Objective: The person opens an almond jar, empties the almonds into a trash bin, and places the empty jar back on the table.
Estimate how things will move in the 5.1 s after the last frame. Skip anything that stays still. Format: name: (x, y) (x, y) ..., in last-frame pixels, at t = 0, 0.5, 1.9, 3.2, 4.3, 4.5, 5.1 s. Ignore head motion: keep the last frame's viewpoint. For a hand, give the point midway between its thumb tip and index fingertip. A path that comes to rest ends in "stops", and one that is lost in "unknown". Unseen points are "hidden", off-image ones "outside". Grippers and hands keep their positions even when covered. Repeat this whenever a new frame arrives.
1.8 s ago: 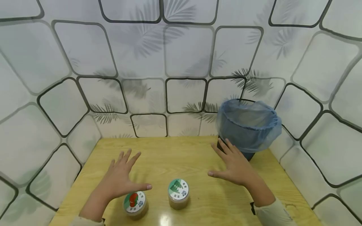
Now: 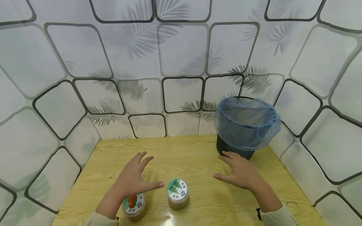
left hand: (158, 169) (163, 166) (172, 161) (185, 161) (199, 152) (202, 150) (212, 147)
right hand: (215, 165) (219, 165) (226, 157) (237, 148) (241, 141) (242, 138) (245, 130)

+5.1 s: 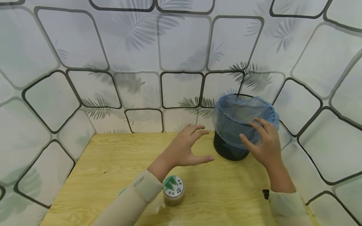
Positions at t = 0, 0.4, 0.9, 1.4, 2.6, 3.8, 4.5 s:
left hand: (211, 145) (219, 144) (228, 137) (237, 132) (240, 126) (242, 118) (243, 118)
right hand: (244, 129) (251, 123) (252, 122) (254, 120) stops

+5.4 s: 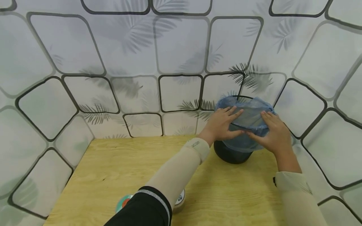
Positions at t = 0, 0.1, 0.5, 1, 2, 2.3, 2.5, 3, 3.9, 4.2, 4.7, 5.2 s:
black trash bin with blue liner: (243, 129) (242, 129) (239, 129) (231, 129) (217, 132) (215, 132) (213, 131) (210, 131) (203, 131) (200, 131) (193, 133) (187, 134)
left hand: (243, 121) (242, 121) (238, 121) (232, 123) (217, 127) (215, 127) (213, 127) (209, 126) (202, 126) (199, 127) (192, 127) (187, 128)
right hand: (253, 123) (253, 123) (250, 123) (243, 123) (230, 124) (229, 124) (229, 124) (225, 125) (218, 125) (215, 125) (209, 126) (203, 126)

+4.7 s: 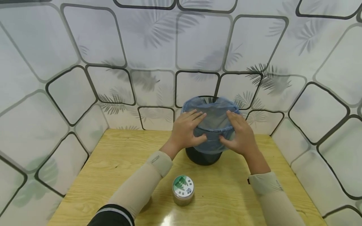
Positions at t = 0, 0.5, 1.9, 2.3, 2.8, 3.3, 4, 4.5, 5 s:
black trash bin with blue liner: (208, 129) (203, 130) (195, 130) stops
left hand: (206, 124) (201, 124) (192, 122) (192, 123) (192, 123) (192, 124) (188, 122) (181, 126) (176, 131)
right hand: (223, 124) (217, 124) (208, 123) (208, 123) (208, 123) (207, 124) (208, 124) (212, 129) (217, 132)

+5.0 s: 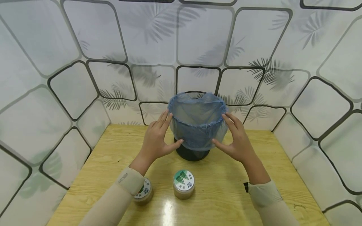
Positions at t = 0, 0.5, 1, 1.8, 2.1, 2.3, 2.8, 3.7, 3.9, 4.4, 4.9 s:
left hand: (177, 126) (175, 133) (174, 138) (175, 151) (176, 157) (176, 159) (178, 165) (181, 168) (181, 169) (182, 171) (183, 174)
right hand: (217, 128) (218, 133) (216, 139) (213, 145) (212, 149) (210, 152) (210, 156) (210, 162) (207, 163) (204, 168) (199, 172)

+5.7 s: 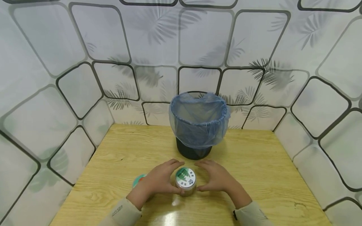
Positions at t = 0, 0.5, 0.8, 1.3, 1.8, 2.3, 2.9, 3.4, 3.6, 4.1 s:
jar with green and white lid: (186, 181) (186, 181) (186, 181) (186, 180) (187, 180) (188, 178) (190, 173) (191, 173) (191, 173) (192, 176)
left hand: (185, 177) (189, 178) (189, 179) (189, 179) (190, 179) (191, 176) (195, 171) (194, 170) (195, 171) (196, 176)
right hand: (195, 176) (191, 179) (190, 182) (188, 185) (188, 185) (190, 183) (189, 174) (189, 174) stops

